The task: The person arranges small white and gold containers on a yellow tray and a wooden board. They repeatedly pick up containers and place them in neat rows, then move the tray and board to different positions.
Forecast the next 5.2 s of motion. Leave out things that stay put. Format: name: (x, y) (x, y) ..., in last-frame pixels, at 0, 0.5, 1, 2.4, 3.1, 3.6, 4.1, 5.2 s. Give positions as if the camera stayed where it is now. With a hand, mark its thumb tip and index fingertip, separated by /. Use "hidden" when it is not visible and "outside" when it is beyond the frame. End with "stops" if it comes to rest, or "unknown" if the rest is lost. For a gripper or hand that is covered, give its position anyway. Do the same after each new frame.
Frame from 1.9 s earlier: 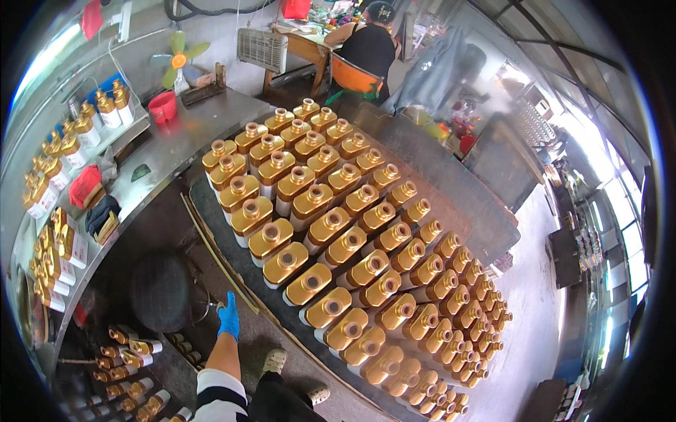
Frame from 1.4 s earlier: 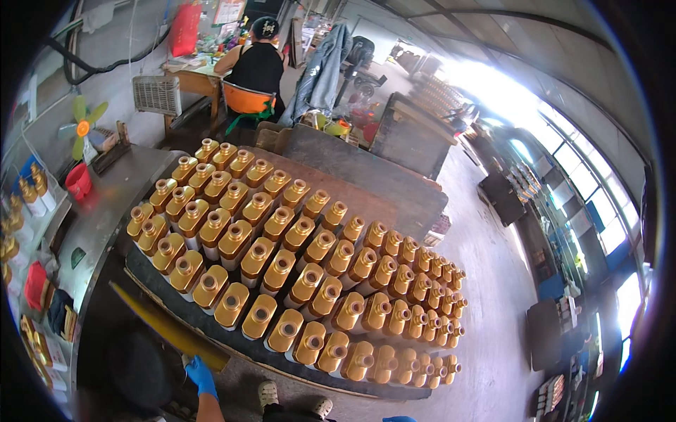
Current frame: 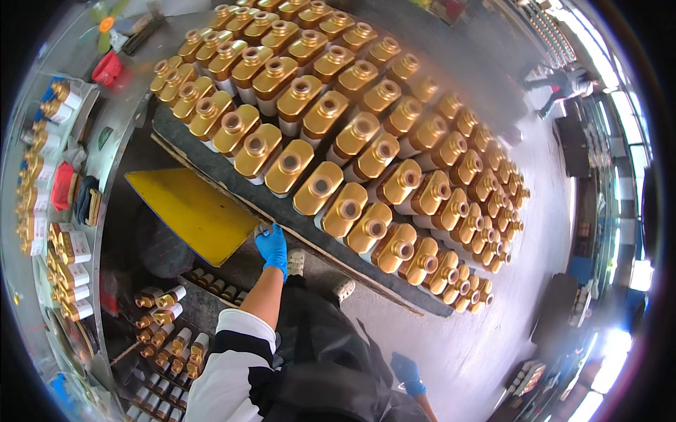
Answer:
large dark wooden board: (283, 229) (318, 284) (290, 245) (271, 262) (264, 243) (266, 232) (263, 244) (477, 122)
left hand: (276, 224)/(261, 224) (265, 256)/(262, 247) (265, 255)/(264, 255) (296, 278)/(305, 278) (325, 270)/(339, 269) (331, 274)/(342, 268) (331, 268)/(342, 257) (259, 255)/(296, 248)
right hand: (390, 363)/(394, 354) (366, 335)/(380, 319) (350, 314)/(359, 309) (393, 354)/(407, 355) (368, 351)/(396, 362) (389, 351)/(408, 344) (429, 401)/(442, 387) unknown

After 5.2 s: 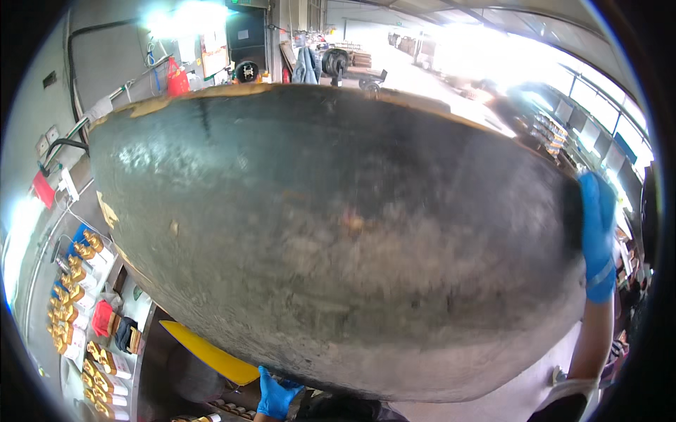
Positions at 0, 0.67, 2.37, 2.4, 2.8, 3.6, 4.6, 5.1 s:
large dark wooden board: (343, 243) (312, 243) (321, 272) (320, 273) (310, 271) (293, 281) (284, 265) (278, 257)
small grey pad: hidden hidden (285, 356) (284, 359) (296, 353) (246, 362) (240, 334) (234, 337)
left hand: (263, 361)/(290, 357) (285, 355)/(284, 357) (303, 343)/(293, 353) (303, 344)/(293, 355) (314, 341)/(308, 357) (255, 356)/(258, 361) (242, 317)/(249, 324) (236, 321)/(239, 326)
right hand: (583, 198)/(590, 177) (449, 202)/(451, 210) (420, 216)/(425, 217) (421, 216)/(424, 215) (419, 279)/(420, 266) (413, 311)/(419, 299) (388, 203)/(396, 210) (385, 202)/(394, 210)

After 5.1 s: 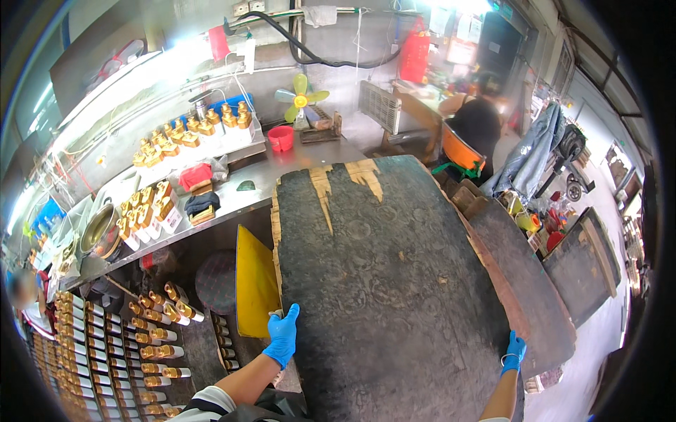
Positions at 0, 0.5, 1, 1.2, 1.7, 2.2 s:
large dark wooden board: (389, 290) (396, 300) (421, 382) (419, 406) outside outside
small grey pad: (276, 313) (274, 310) (273, 292) (356, 383) (358, 386) (353, 390)
left hand: (293, 305)/(291, 310) (290, 302)/(287, 310) (291, 298)/(289, 295) (351, 392)/(362, 386) (355, 392)/(360, 386) (351, 397)/(358, 389)
right hand: (512, 330)/(510, 344) (508, 334)/(512, 340) outside outside outside outside

